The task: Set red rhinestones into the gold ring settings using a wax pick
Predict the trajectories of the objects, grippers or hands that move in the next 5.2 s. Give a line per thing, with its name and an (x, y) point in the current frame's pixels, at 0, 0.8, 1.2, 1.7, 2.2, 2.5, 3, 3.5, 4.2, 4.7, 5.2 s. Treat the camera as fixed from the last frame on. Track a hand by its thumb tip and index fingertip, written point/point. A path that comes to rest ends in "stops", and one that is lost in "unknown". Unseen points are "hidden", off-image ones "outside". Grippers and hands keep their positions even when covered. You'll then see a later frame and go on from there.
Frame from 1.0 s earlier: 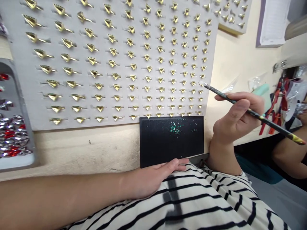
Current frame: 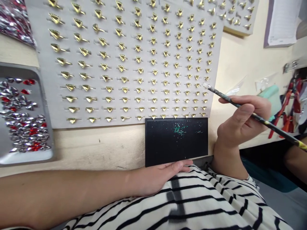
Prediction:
dark patterned wax pick pencil: (253, 116) (264, 117) (260, 118) (254, 116) (259, 119) (260, 119) (259, 118) (247, 110) (236, 100) (238, 82) (246, 98)
left hand: (184, 159)/(192, 163) (185, 160)/(192, 163) (185, 160)/(192, 163) (183, 158)/(194, 170) (183, 159)/(192, 163) (183, 159)/(193, 163) (183, 158)/(193, 164) (183, 158)/(193, 164) (183, 157)/(192, 163) (182, 158)/(192, 166) (186, 155)/(194, 163)
right hand: (252, 106)/(232, 100) (277, 112)/(249, 106) (272, 110)/(243, 107) (267, 110)/(238, 107) (255, 108)/(232, 107) (254, 108)/(232, 107) (250, 107)/(232, 104) (237, 99)/(229, 91) (227, 94)/(226, 85) (231, 79)/(232, 64) (227, 91)/(229, 84)

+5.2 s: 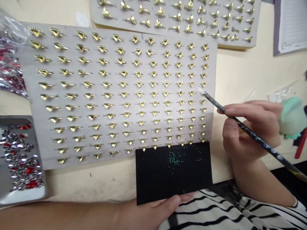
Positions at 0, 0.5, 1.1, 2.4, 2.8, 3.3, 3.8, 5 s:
dark patterned wax pick pencil: (250, 132) (240, 133) (243, 133) (244, 131) (244, 131) (243, 131) (243, 131) (248, 136)
right hand: (227, 120)/(228, 112) (220, 123)/(220, 116) (223, 121)/(224, 113) (226, 121)/(225, 113) (225, 121)/(224, 113) (225, 121)/(224, 114) (225, 121)/(224, 113) (232, 127)/(229, 121)

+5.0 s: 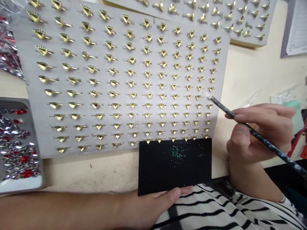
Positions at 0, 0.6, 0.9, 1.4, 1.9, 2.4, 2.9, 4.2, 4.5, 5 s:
dark patterned wax pick pencil: (255, 133) (259, 128) (248, 120) (236, 119) (235, 119) (233, 118) (229, 118) (228, 120) (228, 119) (231, 120)
right hand: (239, 124)/(236, 118) (237, 119)/(241, 107) (228, 113)/(233, 100) (218, 111)/(220, 99) (216, 111)/(219, 100) (216, 111)/(216, 103) (212, 113)/(212, 105) (214, 114)/(212, 106) stops

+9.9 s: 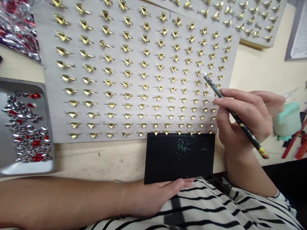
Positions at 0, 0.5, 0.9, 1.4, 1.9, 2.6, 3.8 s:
dark patterned wax pick pencil: (234, 114) (236, 114) (237, 113) (236, 114) (245, 111) (259, 117) (258, 111)
right hand: (220, 111)/(217, 104) (224, 109)/(220, 101) (222, 109)/(220, 101) (222, 109)/(219, 101) (233, 110)/(231, 94) (244, 109)/(244, 94) (249, 113)/(255, 100)

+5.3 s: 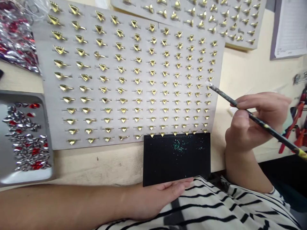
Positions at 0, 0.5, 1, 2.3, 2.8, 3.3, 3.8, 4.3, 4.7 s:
dark patterned wax pick pencil: (254, 119) (251, 118) (251, 117) (251, 112) (258, 107) (258, 102) (252, 98) (278, 81) (269, 75)
left hand: (188, 184)/(193, 183) (187, 185)/(192, 183) (187, 185)/(193, 183) (188, 185)/(193, 182) (186, 179)/(194, 182) (184, 177)/(195, 184) stops
right hand: (241, 112)/(239, 108) (236, 111)/(235, 108) (239, 111)/(236, 107) (237, 108)/(237, 101) (246, 101)/(247, 93) (247, 100)/(251, 90) (244, 99)/(250, 86) (279, 77)/(270, 73) (276, 69)/(264, 68)

